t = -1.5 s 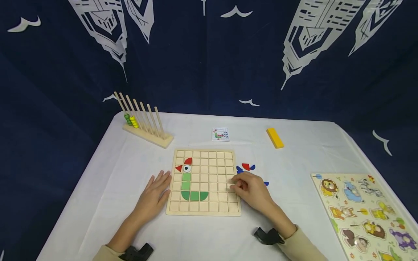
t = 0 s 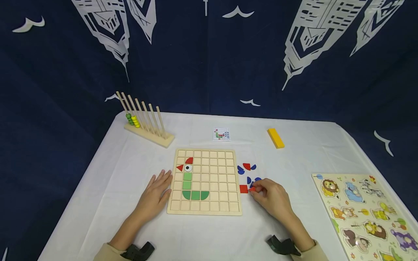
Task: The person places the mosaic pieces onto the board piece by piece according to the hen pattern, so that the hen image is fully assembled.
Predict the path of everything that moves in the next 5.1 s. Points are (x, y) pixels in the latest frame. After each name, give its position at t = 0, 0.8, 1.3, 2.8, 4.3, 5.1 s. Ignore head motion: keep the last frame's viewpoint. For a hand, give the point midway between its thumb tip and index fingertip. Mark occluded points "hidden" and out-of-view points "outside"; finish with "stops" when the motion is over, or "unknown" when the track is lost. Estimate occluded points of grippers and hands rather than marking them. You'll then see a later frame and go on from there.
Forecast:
red triangle mosaic piece: (252, 189) (197, 206) stops
right hand: (255, 190) (201, 205) (199, 206) (201, 204) (254, 167) (246, 165)

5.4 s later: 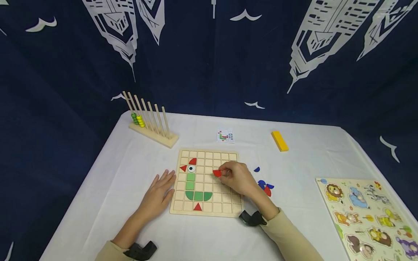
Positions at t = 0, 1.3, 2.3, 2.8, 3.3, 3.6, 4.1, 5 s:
red quarter-circle mosaic piece: (217, 173) (199, 186) stops
red square mosaic piece: (247, 191) (247, 191) (247, 191) (247, 191) (247, 190) (247, 190) (233, 183) (208, 186)
right hand: (225, 175) (207, 186) (257, 184) (254, 190) (254, 192) (254, 191) (239, 185) (215, 187)

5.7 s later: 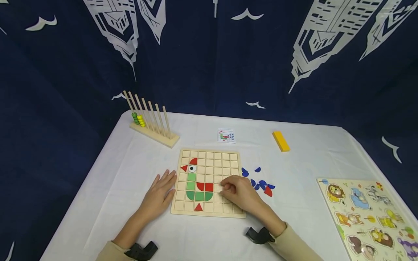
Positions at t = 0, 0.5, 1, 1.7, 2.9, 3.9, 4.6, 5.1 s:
red quarter-circle mosaic piece: (268, 191) (268, 190) (265, 191) (265, 192) (263, 192) (255, 188) (222, 186) (218, 187)
right hand: (226, 189) (272, 191) (270, 192) (270, 195) (267, 194) (258, 191) (225, 189) (222, 189)

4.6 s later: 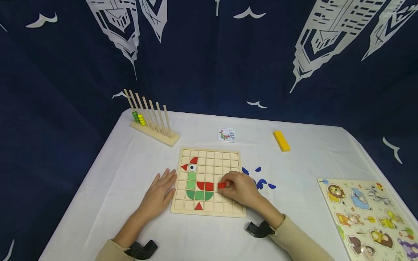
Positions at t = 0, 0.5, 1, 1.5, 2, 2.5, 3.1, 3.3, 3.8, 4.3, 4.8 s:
blue semicircle mosaic piece: (272, 186) (272, 186) (272, 186) (271, 186) (270, 185) (270, 185) (267, 181) (255, 177) (224, 176) (220, 179) (219, 179)
right hand: (225, 188) (222, 188) (236, 186) (275, 181) (276, 186) (275, 187) (272, 182) (259, 179) (229, 178) (225, 179) (226, 178)

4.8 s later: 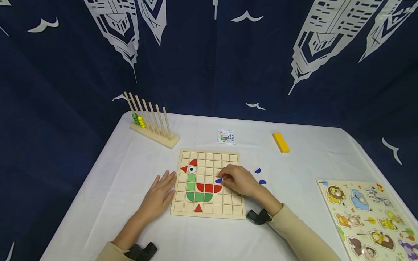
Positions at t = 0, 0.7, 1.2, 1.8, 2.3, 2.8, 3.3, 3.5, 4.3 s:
blue semicircle mosaic piece: (260, 187) (260, 187) (260, 187) (260, 187) (260, 187) (263, 187) (253, 176) (233, 173) (226, 170)
right hand: (225, 180) (268, 180) (271, 185) (265, 186) (264, 187) (267, 188) (257, 178) (241, 173) (231, 171)

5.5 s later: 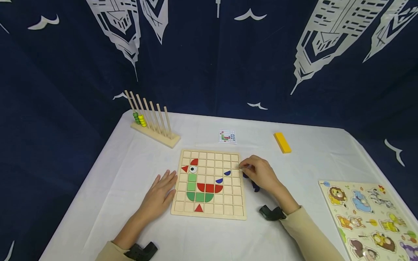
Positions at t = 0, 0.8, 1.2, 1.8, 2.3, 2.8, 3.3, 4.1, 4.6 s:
blue semicircle mosaic piece: (257, 189) (257, 189) (257, 189) (258, 188) (255, 179) (238, 172) stops
right hand: (246, 168) (271, 177) (264, 185) (263, 189) (260, 182) (242, 174) (242, 173) (261, 184) (257, 184)

